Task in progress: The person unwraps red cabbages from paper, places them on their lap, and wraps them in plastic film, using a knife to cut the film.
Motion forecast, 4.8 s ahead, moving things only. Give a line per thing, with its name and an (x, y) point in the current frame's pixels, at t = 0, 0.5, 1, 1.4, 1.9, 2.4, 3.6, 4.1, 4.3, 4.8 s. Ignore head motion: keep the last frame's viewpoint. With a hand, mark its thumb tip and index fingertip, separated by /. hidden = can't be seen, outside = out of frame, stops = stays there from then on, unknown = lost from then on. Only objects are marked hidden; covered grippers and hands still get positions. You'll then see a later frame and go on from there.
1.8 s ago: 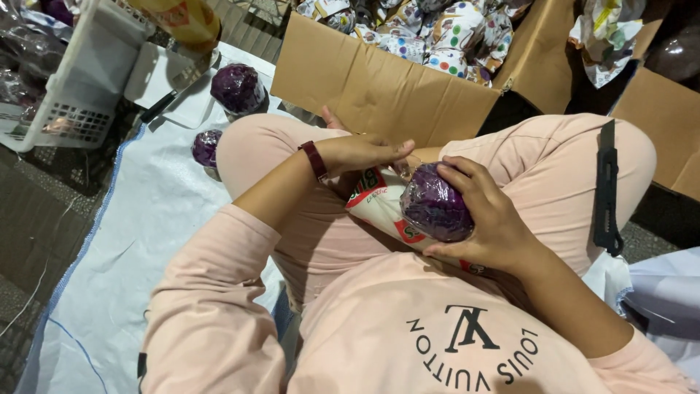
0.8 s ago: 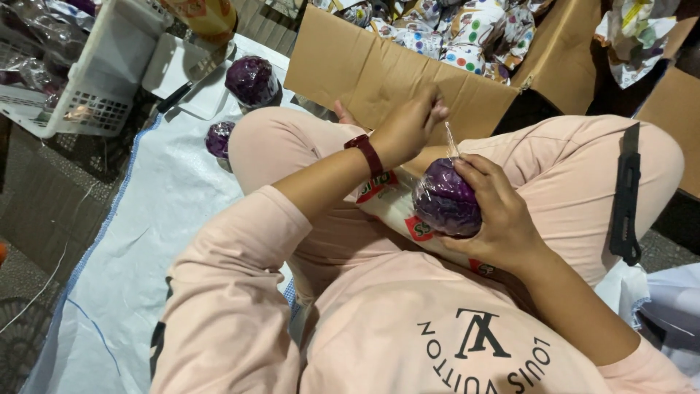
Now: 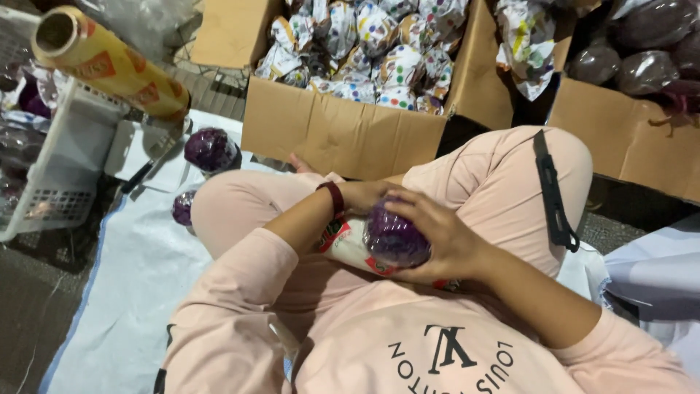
red cabbage in plastic film: (396, 231) (437, 202) (429, 218) (428, 225) (422, 199) (390, 190) (367, 191) (382, 204) (390, 207) (382, 172)
white Bliss plastic film roll: (377, 254) (410, 261) (415, 250) stops
left hand: (399, 218)/(413, 206) (379, 262)/(378, 224) (397, 217)/(396, 218) (393, 181)/(394, 186) (387, 210)/(382, 149) (396, 235)/(377, 150) (380, 231)/(333, 155) (398, 249)/(350, 175) (405, 251)/(359, 175) (387, 184)/(370, 148)
right hand: (393, 272)/(386, 203) (450, 244)/(432, 162) (445, 264)/(428, 180) (449, 261)/(416, 188) (447, 187)/(405, 175) (454, 156)/(424, 174) (437, 196)/(431, 197) (457, 180)/(451, 183) (430, 192)/(425, 193) (427, 198)/(427, 163)

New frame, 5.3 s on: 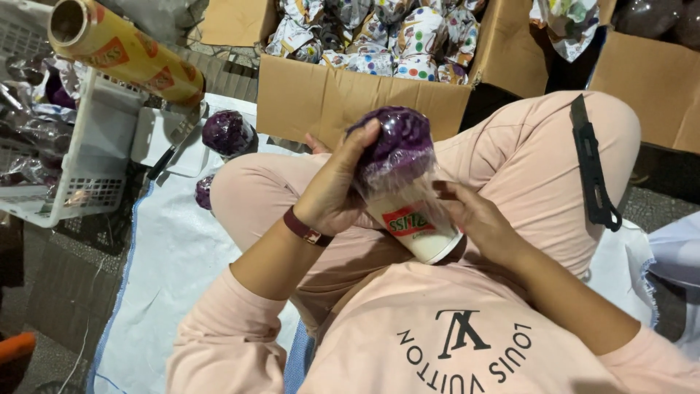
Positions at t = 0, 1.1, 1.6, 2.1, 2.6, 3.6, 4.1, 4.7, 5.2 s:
red cabbage in plastic film: (393, 146) (388, 131) (374, 122) (386, 128) (362, 132) (318, 107) (350, 106) (393, 146) (405, 161)
white Bliss plastic film roll: (413, 219) (426, 211) stops
black utility knife: (591, 164) (587, 156) (489, 194) (496, 163) (566, 121) (602, 163) stops
left hand: (381, 120)/(359, 123) (348, 113)/(385, 105) (355, 119)/(364, 88) (375, 132)/(372, 98) (324, 124)/(357, 101) (251, 103)/(310, 74) (286, 127)/(348, 105) (365, 168)/(386, 131) (389, 182)/(388, 127)
right hand: (439, 218)/(431, 185) (571, 178)/(600, 138) (506, 212)/(491, 186) (478, 191)/(457, 149) (562, 137)/(562, 101) (378, 220)/(384, 165) (478, 134)/(447, 108) (458, 100)/(458, 110) (445, 103)/(453, 113)

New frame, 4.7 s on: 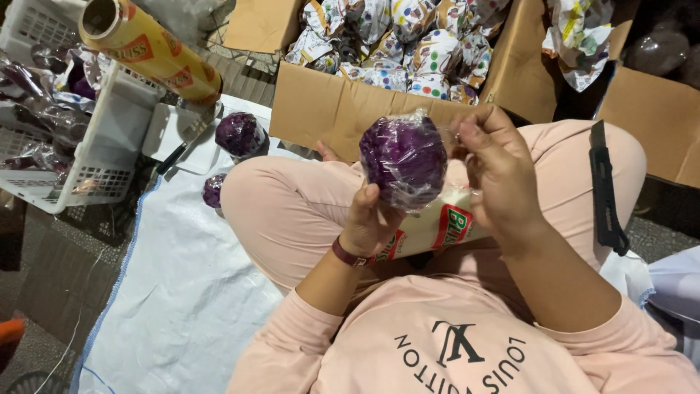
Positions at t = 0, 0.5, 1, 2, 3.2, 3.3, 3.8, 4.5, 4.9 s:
red cabbage in plastic film: (402, 160) (414, 174) (411, 187) (406, 175) (430, 104) (433, 101) (387, 120) (400, 132) (418, 142)
left hand: (374, 179)/(397, 145) (398, 194)/(399, 142) (409, 189)/(399, 143) (396, 198)/(363, 141) (345, 111)/(356, 74) (327, 103)/(354, 76) (348, 104)/(388, 99) (364, 117)/(405, 104) (394, 130)/(420, 112)
right hand: (468, 121)/(468, 130) (457, 122)/(463, 132) (440, 134)/(442, 118) (476, 125)/(473, 136) (415, 151)/(451, 81) (418, 150)/(455, 83) (406, 136)/(431, 90) (409, 140)/(422, 136) (473, 102)/(475, 112)

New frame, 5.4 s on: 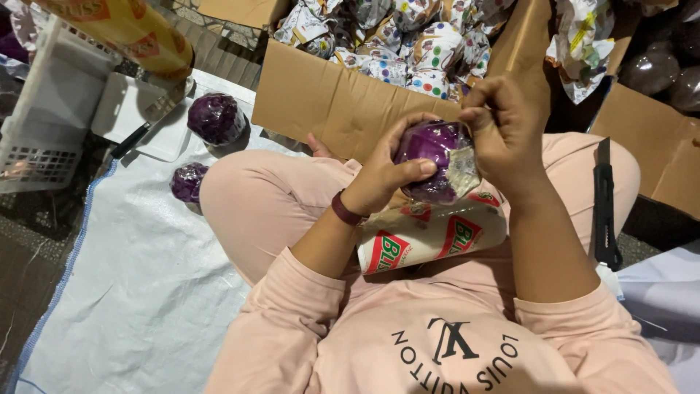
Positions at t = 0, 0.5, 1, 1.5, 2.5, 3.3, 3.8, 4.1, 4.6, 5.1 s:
red cabbage in plastic film: (436, 161) (436, 158) (439, 160) (457, 153) (435, 140) (151, 203) (155, 213) stops
cabbage in polka-dot paper: (303, 31) (303, 31) (303, 31) (303, 31) (303, 31) (303, 31) (303, 31) (303, 31) (321, 23) (323, 29)
left hand: (434, 170)/(434, 116) (423, 175)/(422, 104) (458, 208)/(441, 131) (475, 201)/(444, 112) (455, 181)/(421, 111) (155, 181)/(128, 199) (65, 36)/(92, 14) (241, 35)/(254, 43) (272, 20)/(282, 27) (277, 18)/(285, 24)
right hand: (460, 104)/(467, 114) (509, 83)/(501, 60) (469, 127)/(455, 92) (492, 138)/(484, 107) (500, 114)/(471, 94) (436, 161)/(449, 128) (372, 116)/(365, 91) (322, 36)/(341, 18) (329, 56)/(331, 43) (342, 27)/(343, 33)

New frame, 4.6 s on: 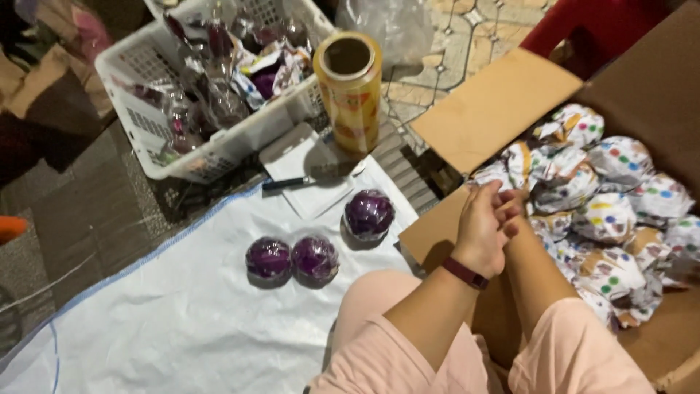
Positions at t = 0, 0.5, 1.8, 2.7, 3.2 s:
cabbage in polka-dot paper: (501, 175) (501, 181) (611, 263) (578, 260) (576, 257)
left hand: (496, 182)/(497, 189) (505, 187)/(506, 192) (565, 253)/(572, 254) (518, 249)/(596, 281) (501, 236)/(569, 253)
right hand: (487, 200)/(494, 189) (517, 188)/(512, 190) (598, 319)/(671, 273) outside (648, 297)/(695, 289)

